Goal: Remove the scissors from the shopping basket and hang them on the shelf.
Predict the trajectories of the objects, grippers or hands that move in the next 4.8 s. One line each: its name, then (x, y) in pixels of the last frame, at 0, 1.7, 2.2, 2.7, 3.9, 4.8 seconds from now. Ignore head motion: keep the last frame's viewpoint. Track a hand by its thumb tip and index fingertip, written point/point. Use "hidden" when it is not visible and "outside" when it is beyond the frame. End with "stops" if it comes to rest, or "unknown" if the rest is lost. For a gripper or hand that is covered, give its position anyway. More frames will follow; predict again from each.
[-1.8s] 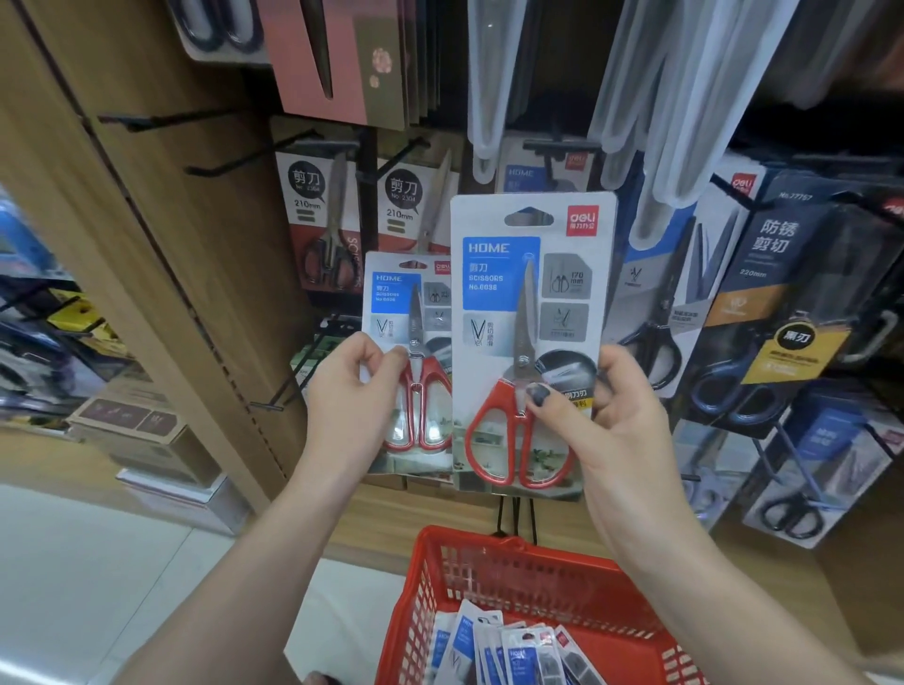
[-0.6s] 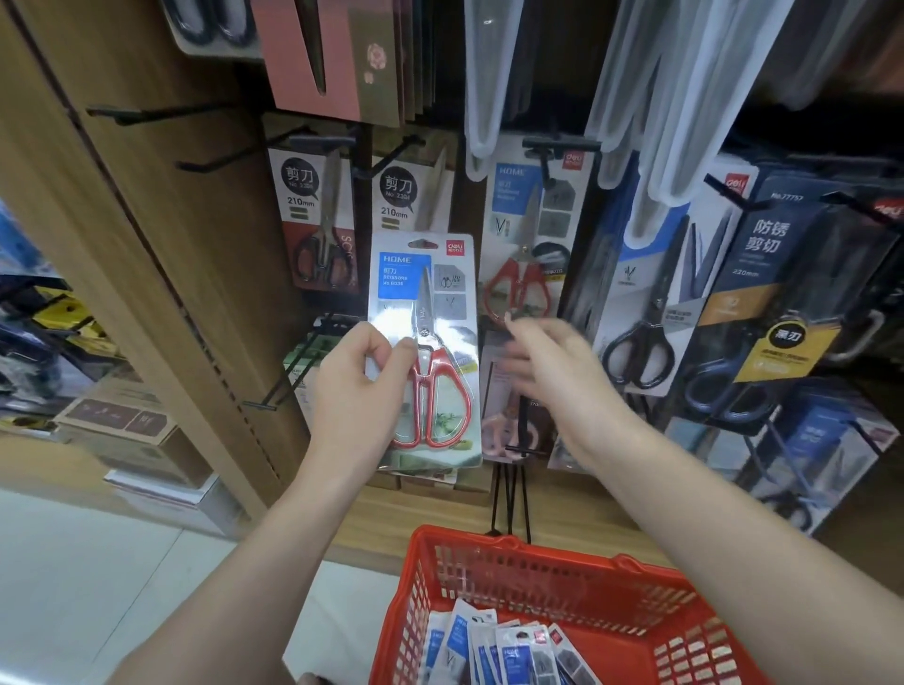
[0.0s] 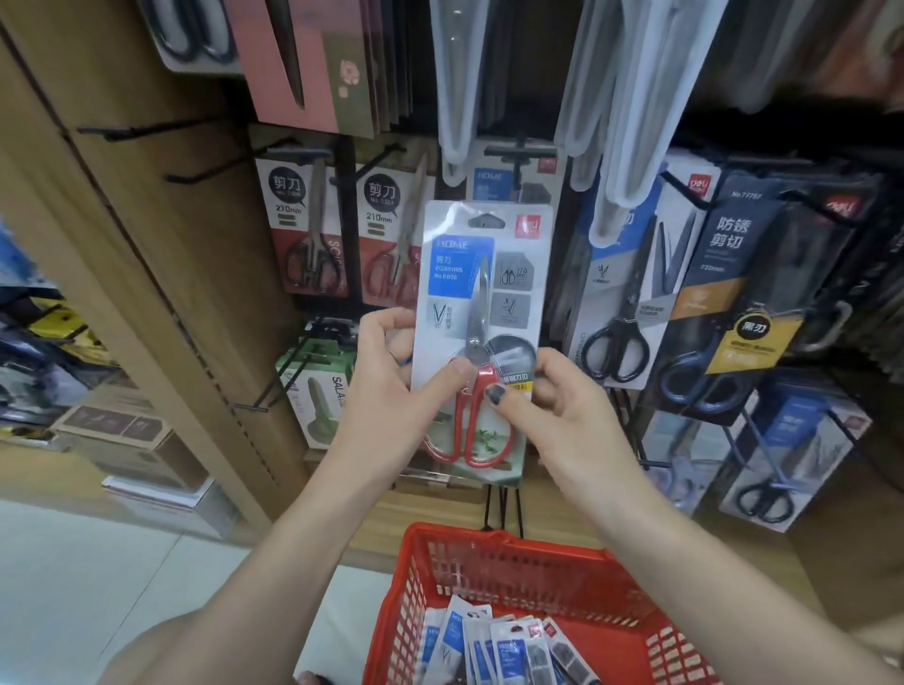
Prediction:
red-handled scissors pack: (477, 342) (495, 278) (502, 251) (506, 243) stops
red-handled scissors pack: hidden hidden hidden hidden outside (522, 680)
large scissors in translucent packs: (643, 92) hidden hidden (652, 41) hidden hidden
left hand: (469, 365)/(422, 326) (450, 276)/(451, 267) (467, 245)/(460, 246) (460, 273)/(422, 254) outside outside

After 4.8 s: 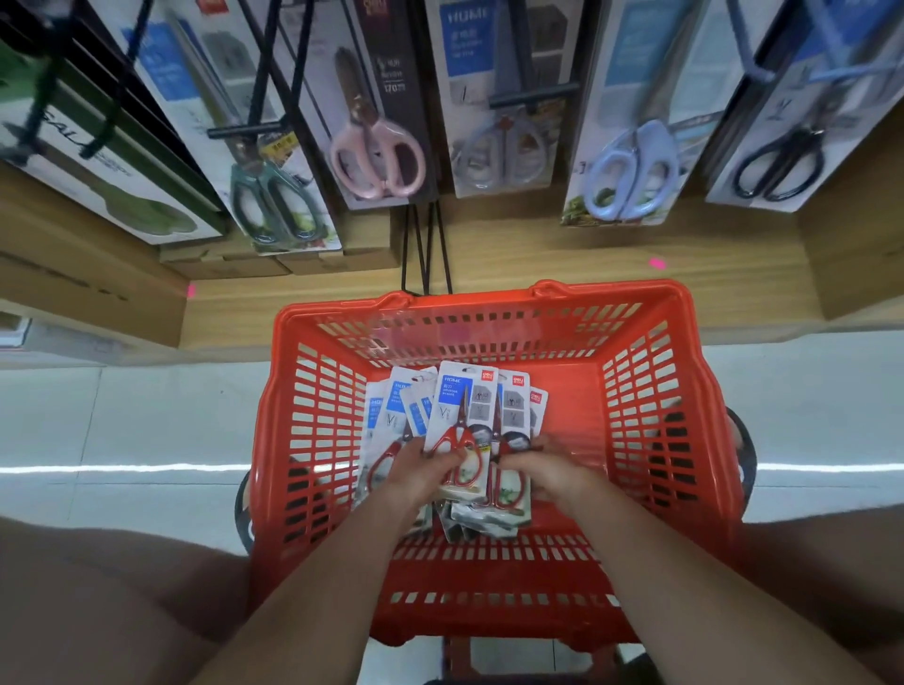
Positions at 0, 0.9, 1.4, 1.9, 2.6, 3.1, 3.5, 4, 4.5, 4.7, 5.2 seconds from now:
red-handled scissors pack: (513, 445) (482, 431) (454, 470) (569, 415) outside hidden hidden outside hidden hidden hidden
red-handled scissors pack: hidden hidden (351, 463) (420, 421) outside outside outside outside outside outside hidden
red-handled scissors pack: (462, 428) (354, 412) (222, 345) outside outside hidden hidden hidden outside outside outside
red-handled scissors pack: hidden (384, 483) (273, 492) (68, 585) outside outside outside outside outside outside outside
left hand: (468, 448)/(446, 442) (364, 447)/(353, 421) (209, 396)/(207, 331) outside outside outside outside outside outside outside outside
right hand: (495, 474)/(510, 453) (480, 432)/(477, 406) (471, 492)/(444, 376) (540, 381)/(555, 307) outside unknown

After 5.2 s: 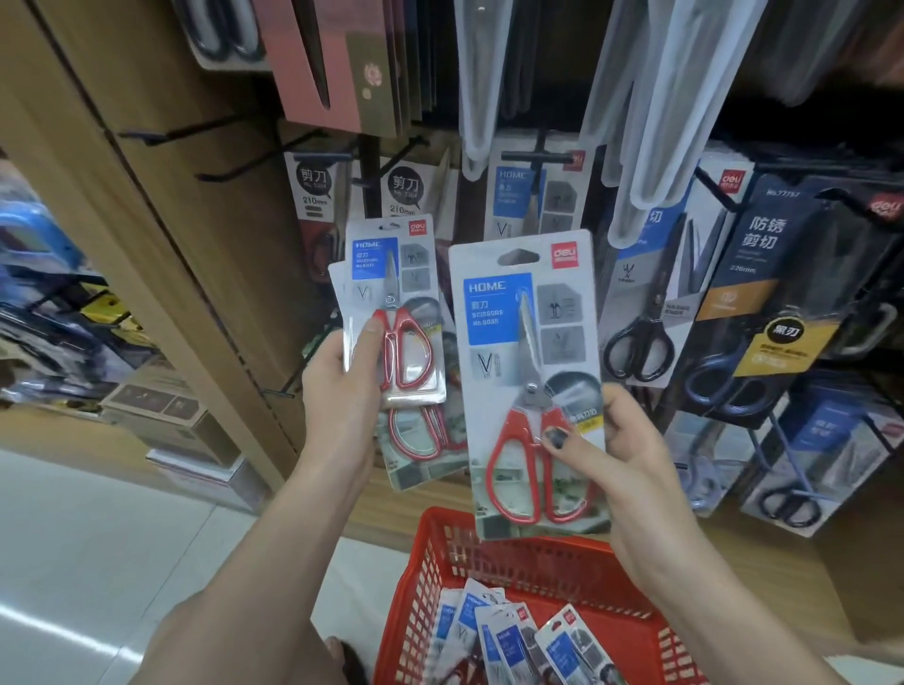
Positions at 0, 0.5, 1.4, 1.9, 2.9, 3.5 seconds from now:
red-handled scissors pack: (533, 386) (527, 323) (532, 242) (532, 242) (532, 242) hidden
red-handled scissors pack: (394, 311) (401, 313) (445, 321) (495, 355) (517, 299) (531, 241)
red-handled scissors pack: (412, 424) (416, 430) (450, 442) (442, 388) (409, 368) (393, 360)
left hand: (382, 314)/(390, 330) (386, 316)/(393, 332) (425, 326)/(424, 334) (420, 337)/(436, 351) (373, 322)/(380, 340) (348, 315)/(358, 336)
right hand: (547, 433)/(551, 403) (531, 362)/(540, 344) (508, 327)/(506, 348) (509, 375)/(507, 364) (533, 343)/(529, 331) (533, 278)/(540, 283)

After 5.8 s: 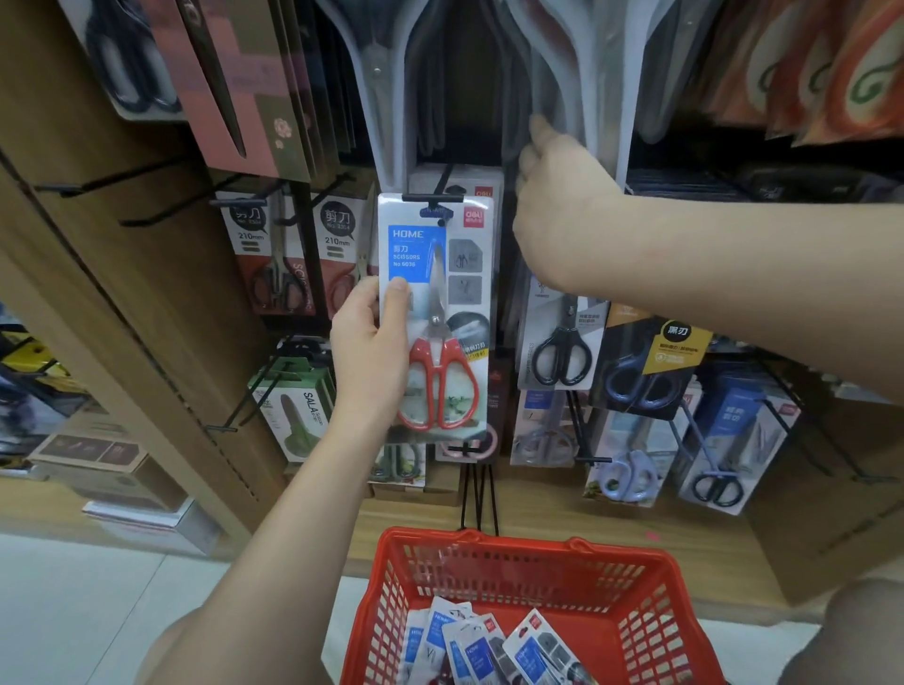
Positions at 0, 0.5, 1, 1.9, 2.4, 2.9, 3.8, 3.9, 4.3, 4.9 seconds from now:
red-handled scissors pack: (436, 318) (450, 273) stops
red-handled scissors pack: (547, 654) (547, 654) (547, 654) (559, 672) (555, 682) outside (521, 673) (525, 669) (539, 632) (530, 587)
red-handled scissors pack: hidden hidden hidden hidden hidden hidden hidden hidden (483, 634) (449, 584)
red-handled scissors pack: hidden hidden hidden hidden hidden (484, 673) (454, 674) (456, 671) (448, 621) (414, 535)
red-handled scissors pack: hidden hidden hidden hidden hidden hidden hidden hidden (420, 611) (393, 529)
large scissors in translucent packs: hidden hidden (562, 108) hidden hidden hidden hidden hidden hidden (537, 157)
left hand: (398, 280)/(412, 307) (413, 243)/(420, 266) (417, 304)/(390, 300) outside/(447, 648) outside/(402, 671) outside outside/(441, 671) outside/(448, 663) (457, 641)/(443, 614) (427, 567)/(416, 546)

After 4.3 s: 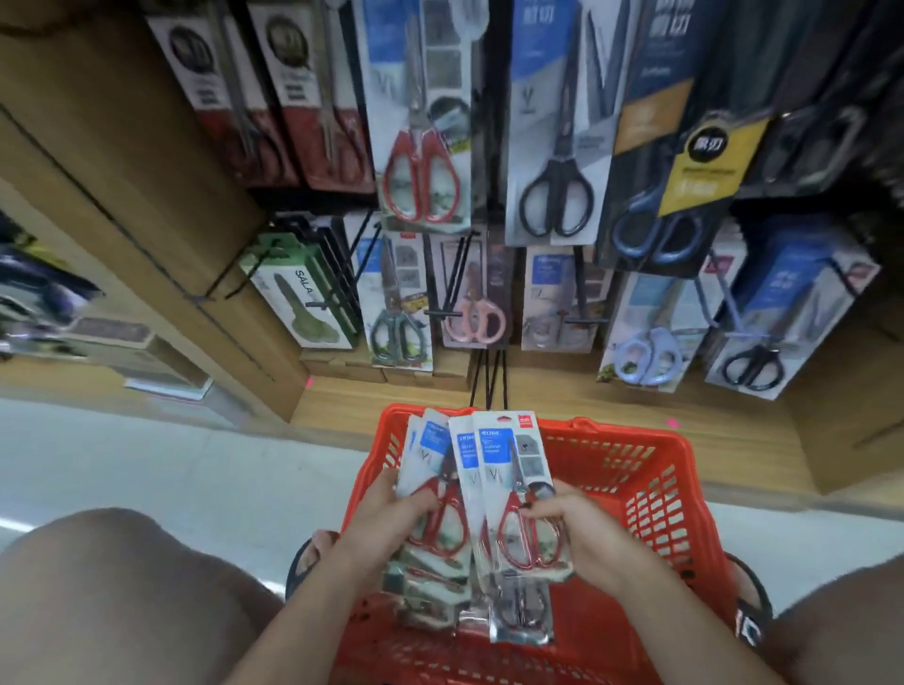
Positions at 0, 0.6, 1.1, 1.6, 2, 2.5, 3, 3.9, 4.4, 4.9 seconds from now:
red-handled scissors pack: (520, 494) (466, 437) (314, 387) (313, 134) (324, 95) (386, 67) outside outside outside hidden
red-handled scissors pack: (472, 497) (399, 447) (269, 416) (273, 255) (279, 243) (298, 232) (275, 217) (325, 119) (323, 95) (376, 85)
red-handled scissors pack: (435, 483) (378, 393) (302, 279) (311, 151) (311, 155) (324, 136) (307, 112) (281, 217) (279, 213) (289, 216)
red-handled scissors pack: (408, 473) (356, 387) (251, 377) (225, 227) (218, 217) (239, 214) (225, 209) (201, 204) (192, 198) (200, 195)
left hand: (441, 499)/(432, 477) (388, 423)/(383, 405) (292, 399)/(292, 386) (268, 240)/(261, 239) (261, 231)/(259, 239) (284, 225)/(280, 230) (276, 214)/(270, 222) (245, 213)/(239, 230) (245, 213)/(234, 224) (251, 209)/(237, 221)
right hand: (519, 525)/(504, 493) (479, 451)/(463, 403) (373, 402)/(368, 356) (400, 214)/(388, 186) (377, 162)/(379, 150) (411, 134)/(459, 134) (303, 242)/(352, 235) (400, 215)/(418, 203) (372, 185)/(385, 187) (408, 152)/(420, 149)

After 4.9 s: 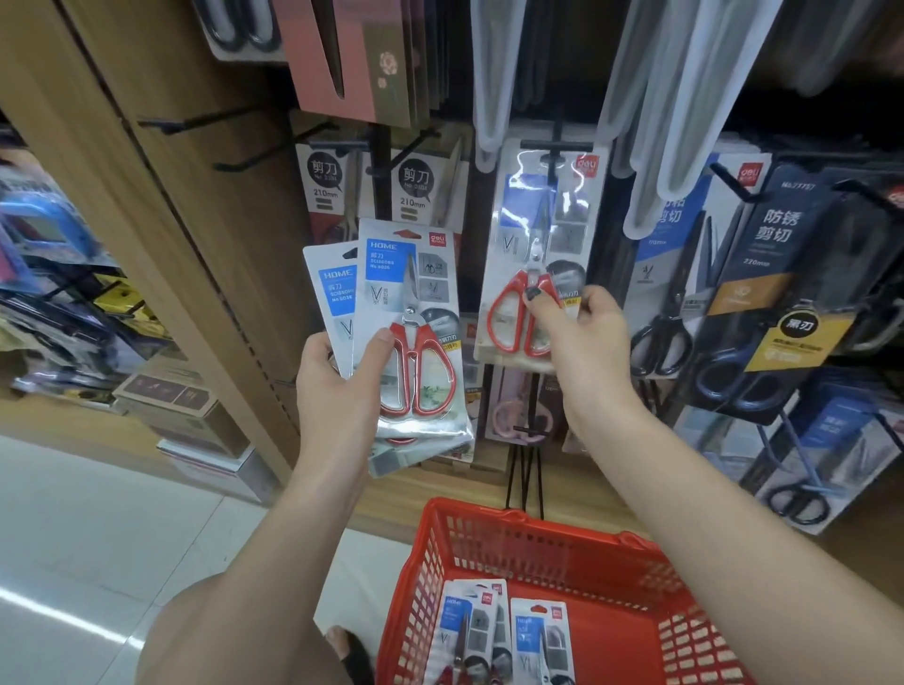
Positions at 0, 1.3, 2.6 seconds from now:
red-handled scissors pack: (538, 254) (551, 216) hidden
red-handled scissors pack: (412, 332) (490, 350) (542, 257)
red-handled scissors pack: (339, 308) (362, 346) (410, 338)
left hand: (384, 325)/(362, 330) (339, 329)/(347, 326) (386, 318)/(386, 320)
right hand: (534, 294)/(544, 293) (528, 405)/(525, 388) (555, 312)/(563, 312)

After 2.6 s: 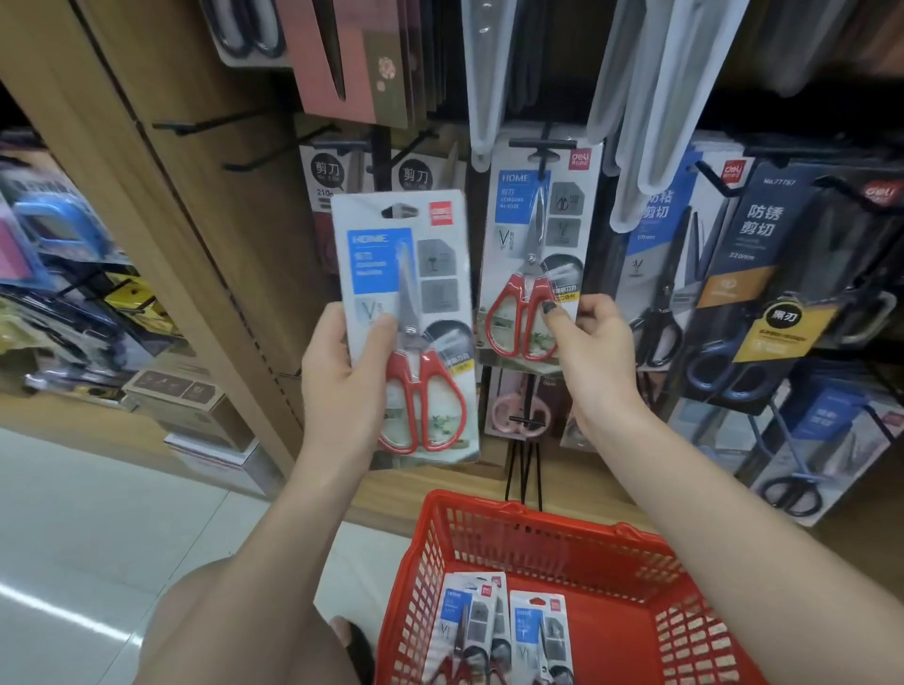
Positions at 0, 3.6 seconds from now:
red-handled scissors pack: (408, 328) (528, 264)
large scissors in translucent packs: (664, 92) (692, 73)
left hand: (385, 309)/(385, 311) (483, 289)/(462, 308)
right hand: (548, 305)/(556, 305) (608, 246)/(591, 172)

